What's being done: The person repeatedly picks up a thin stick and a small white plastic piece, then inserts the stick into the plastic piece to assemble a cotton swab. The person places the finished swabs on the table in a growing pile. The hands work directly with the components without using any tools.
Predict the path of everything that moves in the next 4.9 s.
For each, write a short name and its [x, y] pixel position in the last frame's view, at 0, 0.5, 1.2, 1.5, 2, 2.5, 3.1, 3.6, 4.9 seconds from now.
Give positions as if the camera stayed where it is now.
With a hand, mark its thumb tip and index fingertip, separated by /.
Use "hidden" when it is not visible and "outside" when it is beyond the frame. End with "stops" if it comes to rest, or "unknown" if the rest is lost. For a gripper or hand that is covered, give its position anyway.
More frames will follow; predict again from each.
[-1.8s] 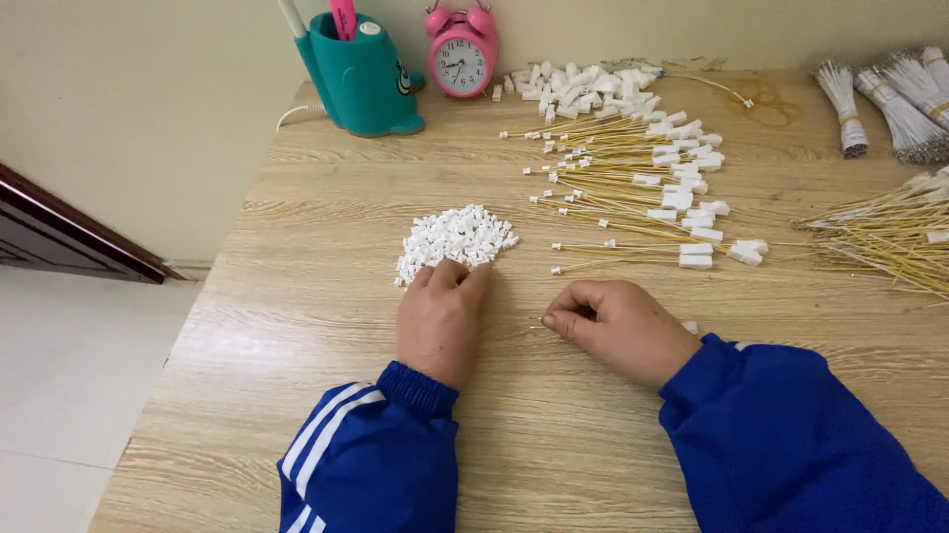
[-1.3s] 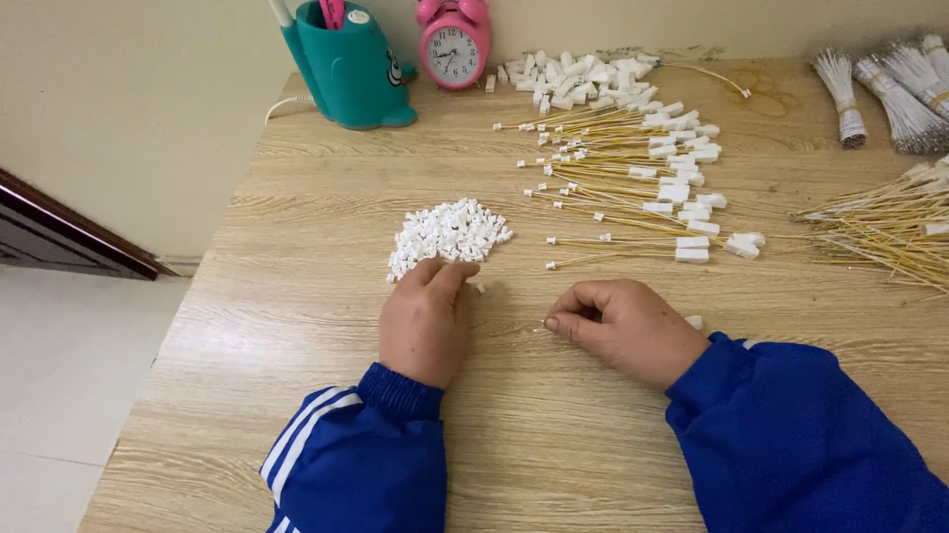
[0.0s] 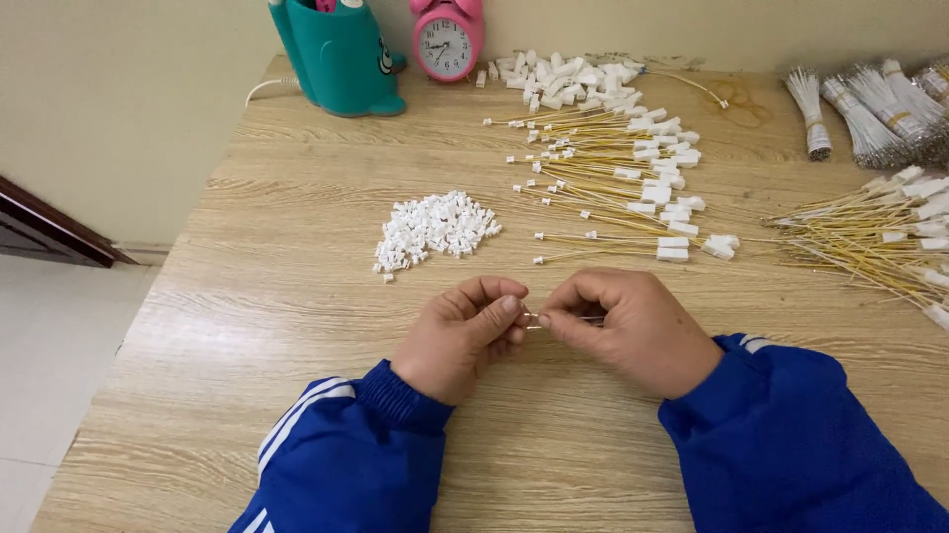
yellow and white wire pair with white plug: [593, 318] [593, 318] [590, 311] [584, 313] stops
left hand: [515, 301]/[521, 293] [524, 310]/[529, 301] [517, 307]/[530, 303] [517, 304]/[531, 305] [515, 306]/[524, 289] [519, 302]/[515, 278] stops
right hand: [543, 319]/[542, 318] [543, 317]/[541, 318] [545, 308]/[547, 306] [551, 305]/[549, 311] [559, 299]/[554, 318] [561, 294]/[555, 320] [548, 294]/[547, 299] [550, 302]/[550, 314] [553, 303]/[558, 312]

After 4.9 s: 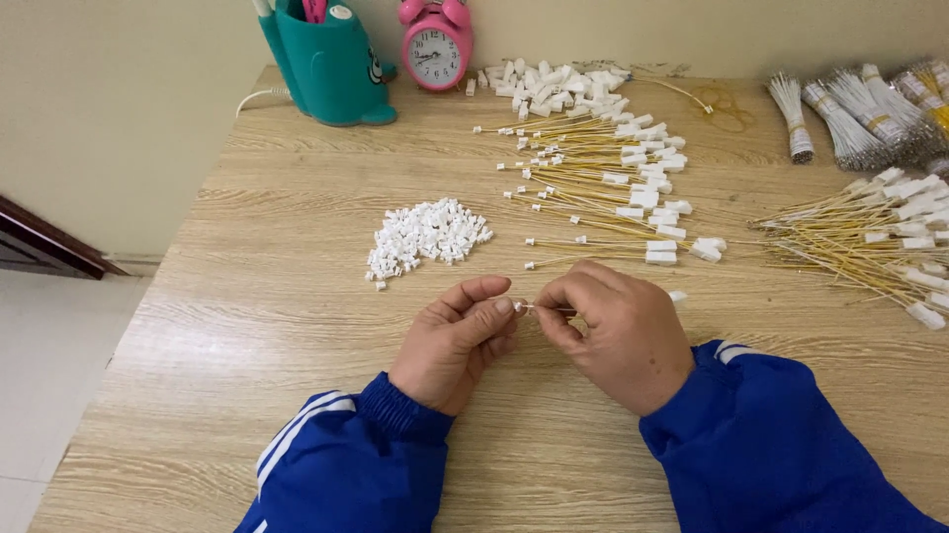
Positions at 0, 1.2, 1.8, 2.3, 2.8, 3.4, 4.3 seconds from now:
small white plastic connector: [517, 306] [521, 313] [510, 303] [498, 292] [503, 296] [508, 301] [515, 307]
yellow and white wire pair with white plug: [569, 312] [567, 315] [529, 319] [525, 309] [525, 305] [529, 306] [534, 308]
left hand: [509, 303]/[506, 285] [514, 311]/[505, 287] [499, 304]/[495, 281] [487, 291]/[482, 274] [493, 295]/[488, 275] [497, 299]/[493, 279] [504, 307]/[500, 287]
right hand: [542, 303]/[547, 312] [536, 309]/[531, 311] [525, 322]/[519, 327] [523, 328]/[521, 323] [533, 310]/[534, 312] [533, 306]/[538, 313] [541, 297]/[549, 320]

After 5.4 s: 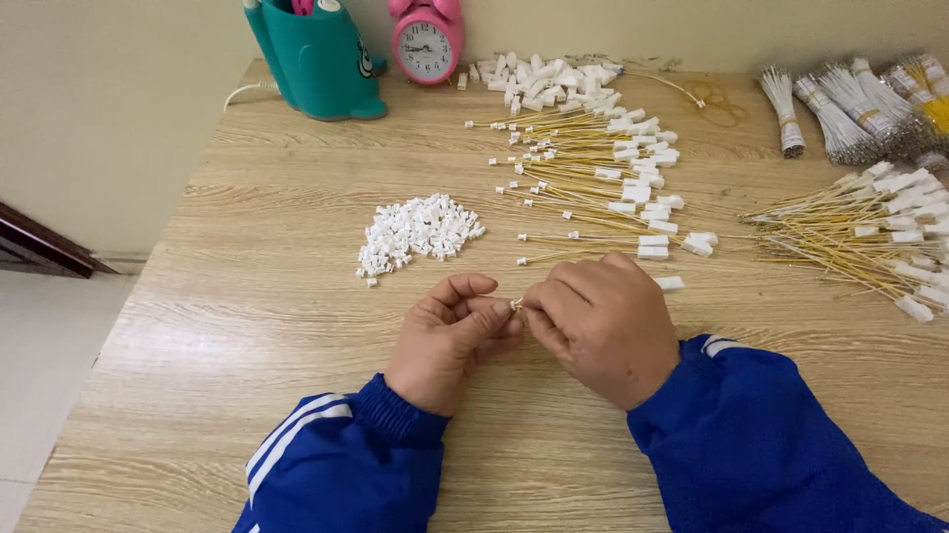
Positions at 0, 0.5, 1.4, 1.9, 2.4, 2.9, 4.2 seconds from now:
small white plastic connector: [515, 303] [509, 300] [461, 278] [470, 285] [480, 290] [508, 266] [539, 253]
yellow and white wire pair with white plug: [528, 305] [527, 303] [537, 275] [555, 294] [562, 294] [588, 254] [614, 269]
left hand: [503, 305]/[491, 288] [498, 300]/[486, 280] [455, 281]/[447, 257] [462, 287]/[458, 267] [473, 290]/[465, 275] [465, 285]/[459, 269] [481, 294]/[483, 284]
right hand: [524, 297]/[534, 310] [523, 302]/[526, 304] [574, 277]/[565, 270] [601, 315]/[597, 291] [619, 296]/[615, 308] [651, 258]/[643, 286] [913, 304]/[922, 299]

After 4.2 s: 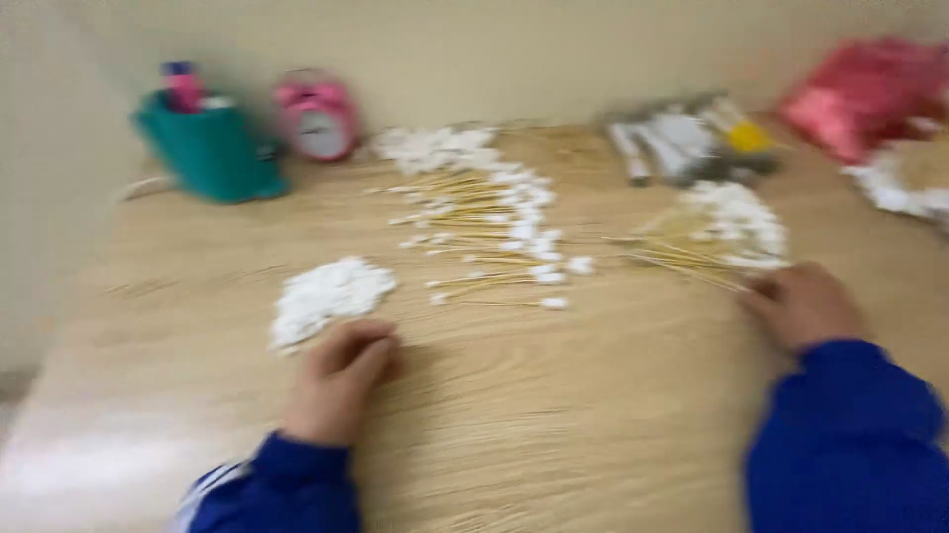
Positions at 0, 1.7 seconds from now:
right hand: [746, 297]/[753, 292] [777, 205]/[775, 205]

